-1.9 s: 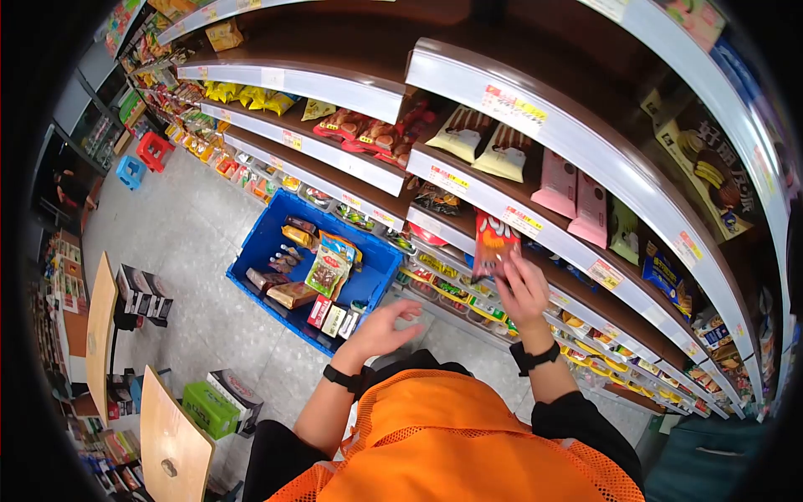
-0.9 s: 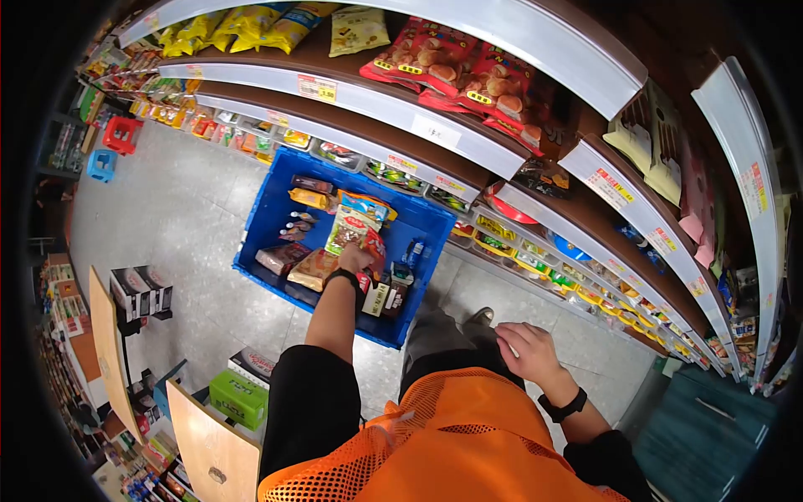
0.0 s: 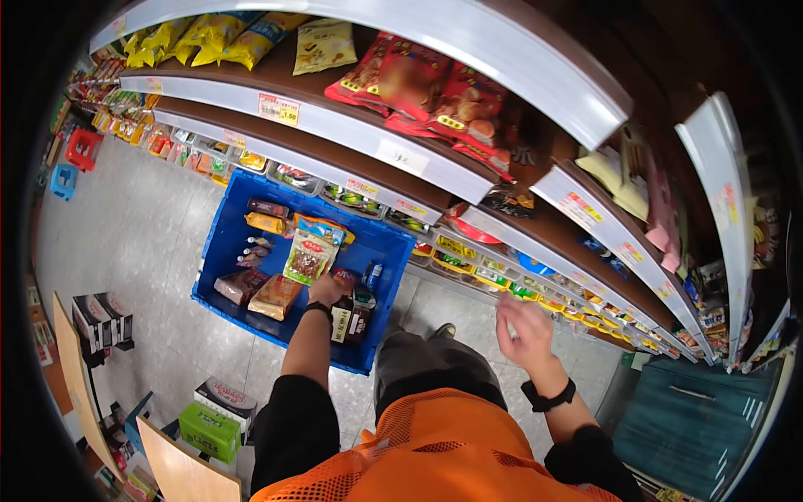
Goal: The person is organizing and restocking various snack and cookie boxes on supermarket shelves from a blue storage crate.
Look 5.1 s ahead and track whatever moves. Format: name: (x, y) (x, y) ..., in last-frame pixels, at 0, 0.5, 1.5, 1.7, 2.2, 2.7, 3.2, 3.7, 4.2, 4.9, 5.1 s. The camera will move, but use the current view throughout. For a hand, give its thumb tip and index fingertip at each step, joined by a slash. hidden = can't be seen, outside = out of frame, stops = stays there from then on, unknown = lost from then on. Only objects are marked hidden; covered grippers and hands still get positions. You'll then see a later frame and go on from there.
red snack packet: (344, 281) (338, 300) (338, 300) (338, 300) (338, 300) hidden hidden hidden hidden hidden hidden
orange snack packet: (509, 201) (502, 196) (535, 239) (524, 256) (391, 313) (347, 271) (358, 276) (353, 273) (346, 264) stops
left hand: (349, 281)/(332, 275) (360, 331)/(357, 322) (482, 303)/(486, 277) (511, 292)/(508, 265) (383, 346)/(381, 320) (345, 276)/(345, 276) (350, 266)/(345, 270) (348, 273)/(342, 274) (345, 274)/(339, 272) (508, 346)/(507, 332) (527, 375)/(525, 364)
right hand: (502, 311)/(502, 305) (500, 203)/(519, 177) (562, 262)/(566, 259) (535, 295)/(541, 293) (471, 362)/(471, 359) (485, 360)/(486, 358) (511, 367)/(512, 366) (497, 359)/(497, 357) (511, 355)/(511, 354) (586, 375)/(587, 376) (581, 388)/(581, 388)

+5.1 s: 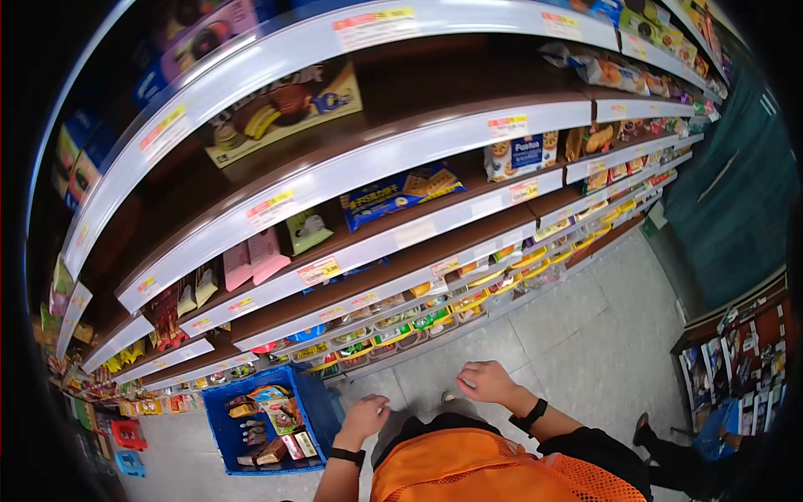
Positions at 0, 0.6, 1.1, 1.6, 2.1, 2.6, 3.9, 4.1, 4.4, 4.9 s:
left hand: (388, 407)/(386, 397) (379, 463)/(376, 453) outside outside outside outside/(200, 498) (156, 443)/(157, 437) (161, 439)/(163, 433) (163, 434)/(165, 429) (159, 432)/(162, 428)
right hand: (458, 380)/(462, 379) (373, 443)/(377, 439) outside outside (208, 498)/(210, 496) (203, 488)/(207, 486) (205, 448)/(209, 449) (234, 445)/(240, 447) (240, 451)/(247, 454) (219, 459)/(226, 464)

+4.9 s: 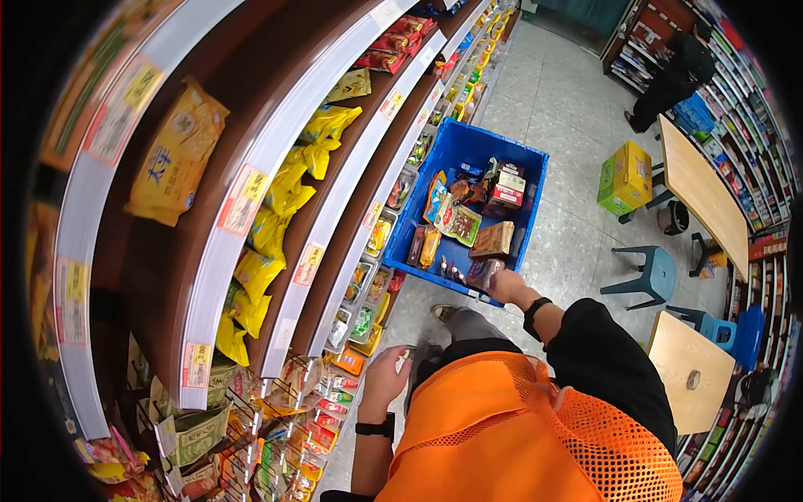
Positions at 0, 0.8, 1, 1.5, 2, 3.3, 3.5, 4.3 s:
left hand: (407, 358)/(403, 346) (385, 354)/(381, 342) (372, 341)/(367, 329) (398, 346)/(390, 335) (384, 366)/(378, 356) (416, 312)/(412, 302) (416, 318)/(411, 308) (416, 319)/(413, 310)
right hand: (487, 286)/(494, 287) (490, 292)/(494, 291) (503, 317)/(505, 314) (515, 315)/(508, 313) (499, 315)/(498, 307) (493, 256)/(490, 239) (492, 251)/(491, 223) (497, 244)/(496, 227)

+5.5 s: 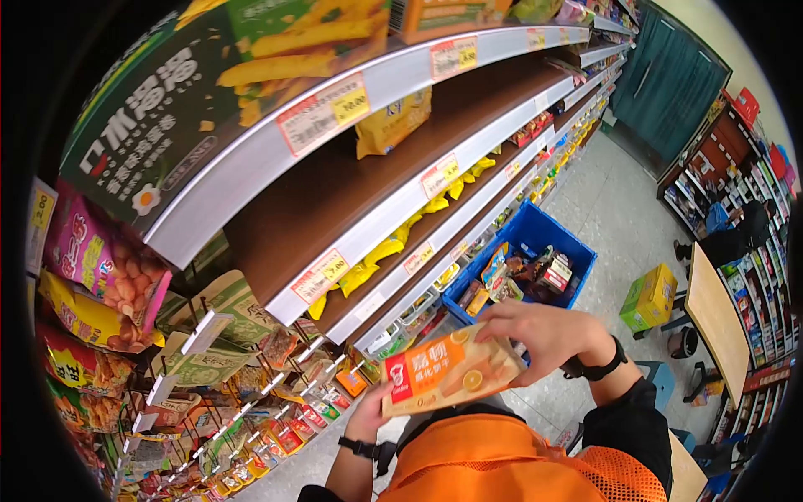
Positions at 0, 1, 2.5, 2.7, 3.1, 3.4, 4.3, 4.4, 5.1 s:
orange Garden wafer pack: (452, 370) (585, 112) (571, 59) (572, 59) (563, 63) stops
brown Garden chocolate wafer pack: (517, 340) (517, 340) (517, 340) (517, 340) (517, 340) (517, 340) (509, 332) (508, 335) (570, 277)
left hand: (393, 372)/(404, 360) (550, 124)/(536, 119) (539, 64)/(529, 54) (538, 69)/(526, 58) (524, 123)/(509, 94) (485, 140)/(472, 112) (481, 133)/(470, 113) (483, 133)/(472, 112) (536, 238)/(523, 223)
right hand: (515, 375)/(487, 331) (598, 287)/(592, 264) (595, 302)/(593, 289) (594, 305)/(592, 293) (572, 308)/(574, 298) (545, 308)/(546, 302) (508, 320)/(515, 322) (506, 323)/(513, 324) (595, 275)/(589, 263)

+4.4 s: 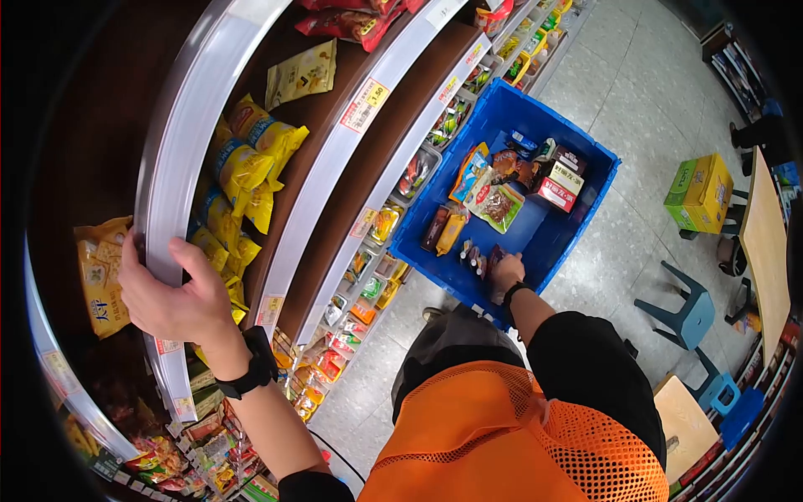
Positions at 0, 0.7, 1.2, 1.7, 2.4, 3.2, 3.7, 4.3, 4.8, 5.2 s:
brown Garden chocolate wafer pack: (498, 274) (531, 291) (493, 392) outside (66, 300) (83, 176) (102, 115) (110, 109) (106, 144) (106, 144)
left hand: (168, 228)/(133, 223) (423, 260)/(407, 220) (368, 340)/(391, 299) (299, 477)/(211, 460) (124, 348)/(88, 378) (89, 255)/(77, 241) (85, 219)/(77, 200) (127, 242)/(124, 229) (240, 376)/(220, 361) (402, 406)/(391, 389)
right hand: (491, 261)/(503, 259) (575, 286)/(570, 256) (617, 334)/(594, 265) (497, 352)/(526, 217) (451, 258)/(451, 237) (445, 275)/(445, 270) (436, 287)/(440, 281) (497, 288)/(499, 272) (477, 267)/(483, 258) (447, 238)/(458, 240)

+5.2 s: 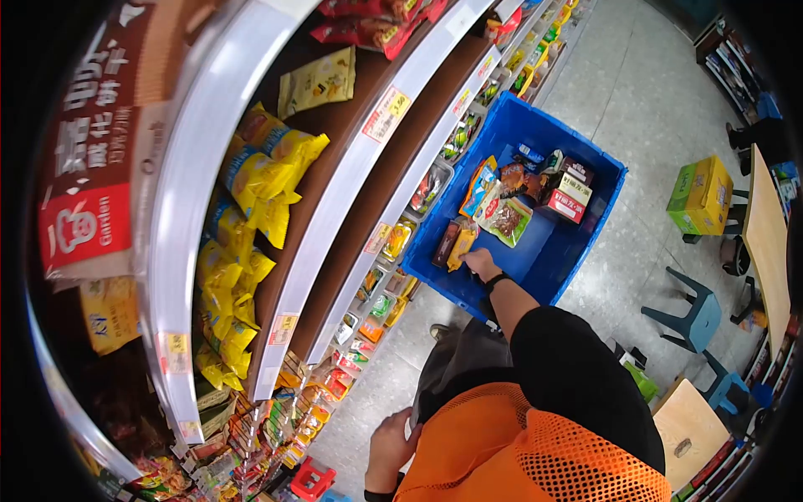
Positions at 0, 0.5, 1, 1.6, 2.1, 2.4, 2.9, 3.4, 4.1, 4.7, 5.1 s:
yellow cracker packet: (462, 245) (463, 246) (471, 247) (415, 331) (282, 471) (268, 474) (273, 493) (240, 480) (125, 346) (131, 295) (127, 299)
left hand: (420, 424)/(408, 407) (419, 434)/(407, 421) (410, 426)/(402, 414) (354, 440)/(356, 411) (288, 491)/(275, 446) (271, 485)/(259, 452) outside/(246, 470) (240, 487)/(208, 489) (146, 403)/(122, 401) (131, 369)/(125, 356) (174, 398)/(157, 391)
right hand: (458, 253)/(468, 255) (452, 236)/(458, 246) (470, 240)/(477, 245) (431, 346)/(426, 328) (315, 489)/(287, 491) outside/(244, 466) outside/(237, 492) (253, 501)/outside (245, 479)/(210, 480) (295, 446)/(270, 440) (448, 263)/(447, 253)

